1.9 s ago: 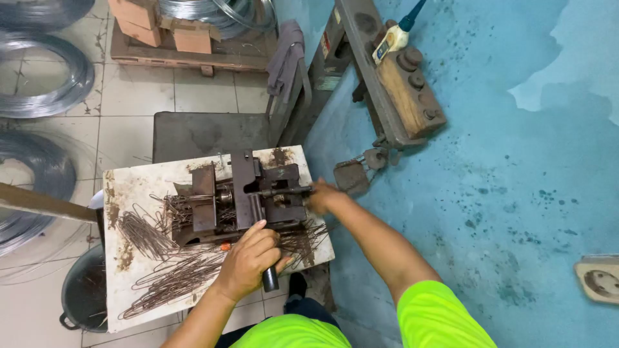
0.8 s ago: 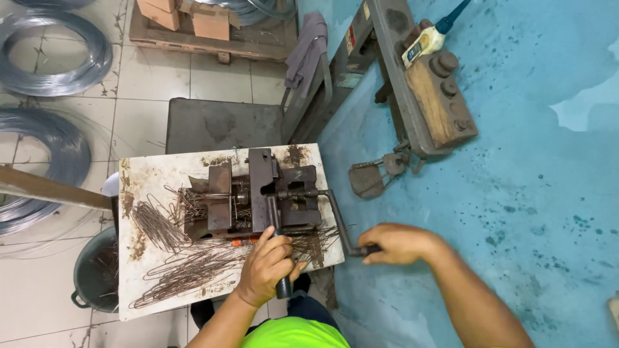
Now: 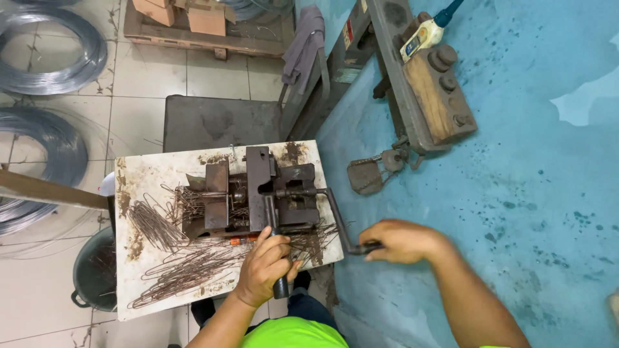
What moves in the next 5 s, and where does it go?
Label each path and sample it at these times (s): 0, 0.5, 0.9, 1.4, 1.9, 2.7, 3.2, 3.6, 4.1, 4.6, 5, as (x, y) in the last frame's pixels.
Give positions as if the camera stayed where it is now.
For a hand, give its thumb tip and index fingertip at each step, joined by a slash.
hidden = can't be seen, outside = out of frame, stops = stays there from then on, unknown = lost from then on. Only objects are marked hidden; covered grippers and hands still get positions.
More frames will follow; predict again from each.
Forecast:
metal crank handle: (339, 222) (322, 186) (360, 239) (428, 303) (380, 270) (319, 249) stops
hinged metal clamp lever with black handle: (271, 213) (271, 211) (271, 212) (259, 145) (242, 78) (245, 83) stops
thin bent wire loop: hidden hidden hidden hidden hidden hidden hidden hidden hidden (196, 243) (233, 242)
left hand: (302, 262)/(286, 269) (301, 259)/(285, 267) (302, 259)/(286, 266) (292, 148)/(266, 142) (246, 121)/(239, 80) (195, 230)/(193, 222) (181, 271)/(180, 264) (176, 267)/(182, 260) (145, 272)/(182, 252) (158, 248)/(161, 237) (207, 238)/(207, 224)
right hand: (368, 261)/(370, 257) (329, 184)/(326, 182) (343, 262)/(360, 261) (383, 224)/(396, 246) (357, 241)/(368, 249) (296, 263)/(299, 256) (239, 266)/(235, 258) (239, 266)/(239, 257) (244, 266)/(240, 259) (239, 269)/(235, 251) (266, 247)/(266, 237)

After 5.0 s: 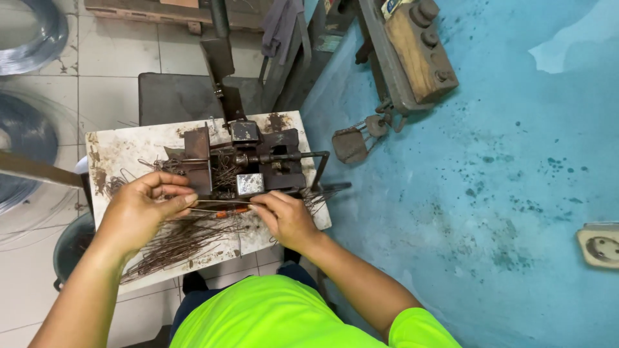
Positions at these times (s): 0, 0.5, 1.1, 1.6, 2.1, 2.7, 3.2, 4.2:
metal crank handle: (320, 172) (320, 172) (320, 172) (320, 172) (321, 170) (312, 139) (315, 167) (334, 120)
hinged metal clamp lever with black handle: (221, 43) (221, 43) (221, 43) (221, 43) (221, 43) (221, 43) (221, 43) (249, 152)
thin bent wire loop: (219, 205) (225, 163) (220, 163) (210, 159) (216, 158) (216, 161) (217, 158) hidden
left hand: (191, 200)/(190, 188) (186, 171)/(185, 166) (221, 191)/(214, 164) (221, 182)/(217, 168) (211, 181)/(215, 164) (215, 190)/(219, 156) (222, 186)/(216, 145) (298, 191)/(285, 191)
right hand: (253, 209)/(253, 199) (269, 164)/(268, 163) (248, 161)/(246, 161) (223, 206)/(223, 195) (324, 176)/(332, 160) (311, 169)/(309, 128) (307, 197)/(307, 180) (336, 99)/(345, 83)

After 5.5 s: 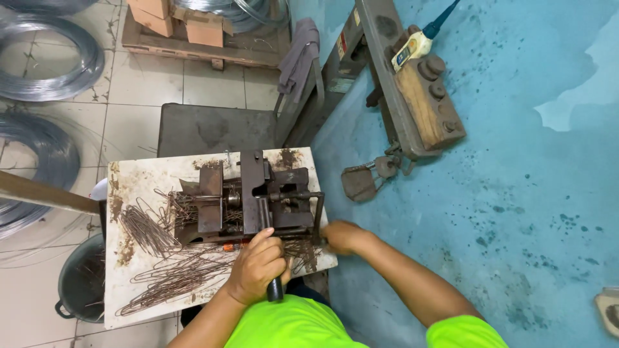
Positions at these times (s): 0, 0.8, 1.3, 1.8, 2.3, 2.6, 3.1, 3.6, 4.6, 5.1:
metal crank handle: (318, 215) (317, 211) (324, 163) (328, 222) (358, 234) (366, 237) (340, 220) (320, 204) stops
hinged metal clamp lever with black handle: (264, 215) (264, 214) (263, 213) (264, 212) (263, 200) (252, 132) (240, 88) stops
left hand: (291, 259)/(278, 270) (293, 257)/(278, 270) (294, 258)/(281, 268) (294, 256)/(281, 267) (299, 245)/(283, 250) (285, 133)/(256, 132) (236, 118)/(235, 89) (232, 211)/(235, 201) (167, 290)/(164, 280) (165, 291)/(158, 296)
right hand: (329, 247)/(333, 245) (321, 244)/(325, 239) (331, 138)/(332, 123) (333, 265)/(332, 253) (350, 240)/(360, 252) (350, 247)/(362, 259) (327, 250)/(335, 235) (301, 260)/(310, 244) (224, 264)/(223, 258) (243, 261)/(225, 256)

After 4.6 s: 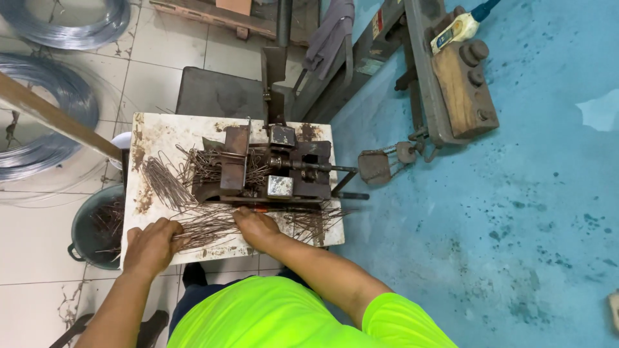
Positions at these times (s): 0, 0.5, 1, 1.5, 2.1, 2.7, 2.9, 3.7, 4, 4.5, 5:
metal crank handle: (343, 182) (343, 182) (343, 182) (343, 182) (343, 182) (343, 182) (343, 182) (345, 168) (349, 142) (342, 178) (350, 195)
thin bent wire loop: hidden hidden (216, 202) (257, 184) (260, 158) (259, 163) (253, 154) (251, 155) (254, 155) (253, 153) (235, 154)
left hand: (182, 242)/(180, 233) (183, 242)/(175, 246) (187, 206)/(178, 215) (230, 179)/(225, 182) (239, 177)/(240, 157) (264, 171)/(254, 160) (257, 178)/(251, 167) (249, 183)/(249, 159) (249, 184)/(260, 150) (256, 179)/(262, 143) (311, 8)/(294, 2)
right hand: (238, 227)/(237, 221) (258, 225)/(241, 218) (248, 223)/(245, 197) (302, 197)/(301, 196) (293, 161)/(291, 159) (279, 180)/(277, 180) (256, 207)/(258, 205) (335, 180)/(336, 173) (338, 178)/(344, 146) (323, 211)/(332, 188) (330, 235)/(335, 219)

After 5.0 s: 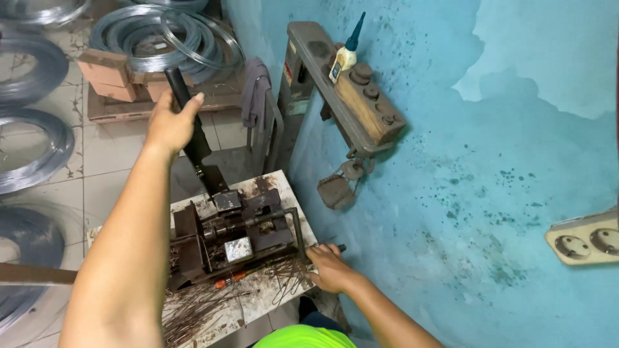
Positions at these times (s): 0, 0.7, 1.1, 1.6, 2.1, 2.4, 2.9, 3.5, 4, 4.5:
metal crank handle: (298, 235) (280, 184) (286, 235) (277, 182) (284, 221) (278, 177) (281, 220) (284, 212) (285, 184) (286, 206)
hinged metal clamp lever with black handle: (192, 128) (243, 238) stops
left hand: (200, 97)/(188, 95) (275, 276)/(267, 280) (271, 269)/(262, 280) (272, 267)/(262, 279) (271, 266)/(262, 280) (271, 264)/(262, 278) (270, 264)/(261, 279) (271, 263)/(261, 278) (274, 264)/(266, 276) (274, 267)/(264, 273)
right hand: (306, 275)/(307, 258) (286, 160)/(289, 151) (315, 268)/(309, 258) (289, 161)/(289, 152) (341, 254)/(338, 250) (291, 156)/(291, 142) (336, 264)/(335, 258) (307, 236)/(305, 233) (322, 177)/(319, 164) (293, 217)/(290, 208)

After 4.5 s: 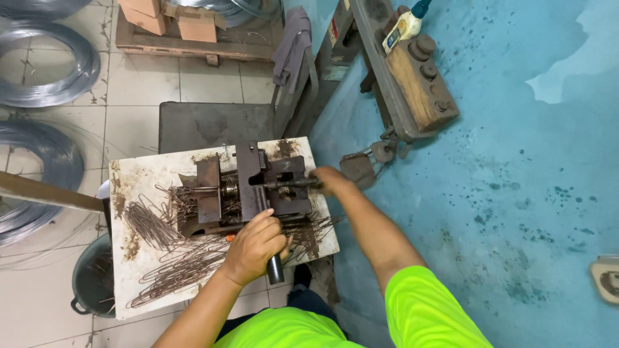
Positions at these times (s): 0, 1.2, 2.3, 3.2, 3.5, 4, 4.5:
metal crank handle: (313, 181) (334, 208) (322, 211) (302, 212) stops
hinged metal clamp lever with black handle: (261, 201) (233, 80) stops
thin bent wire loop: hidden hidden hidden hidden hidden (228, 243) (237, 209)
left hand: (291, 240)/(279, 243) (234, 163)/(231, 143) (231, 194)/(233, 181) (187, 280)/(184, 270) (186, 273)/(185, 264) (213, 252)/(214, 245) (209, 216)/(208, 214)
right hand: (311, 189)/(310, 179) (329, 237)/(341, 234) (322, 239)/(331, 225) (233, 258)/(229, 257) (225, 256)/(224, 255) (245, 250)/(243, 246) (283, 208)/(283, 205)

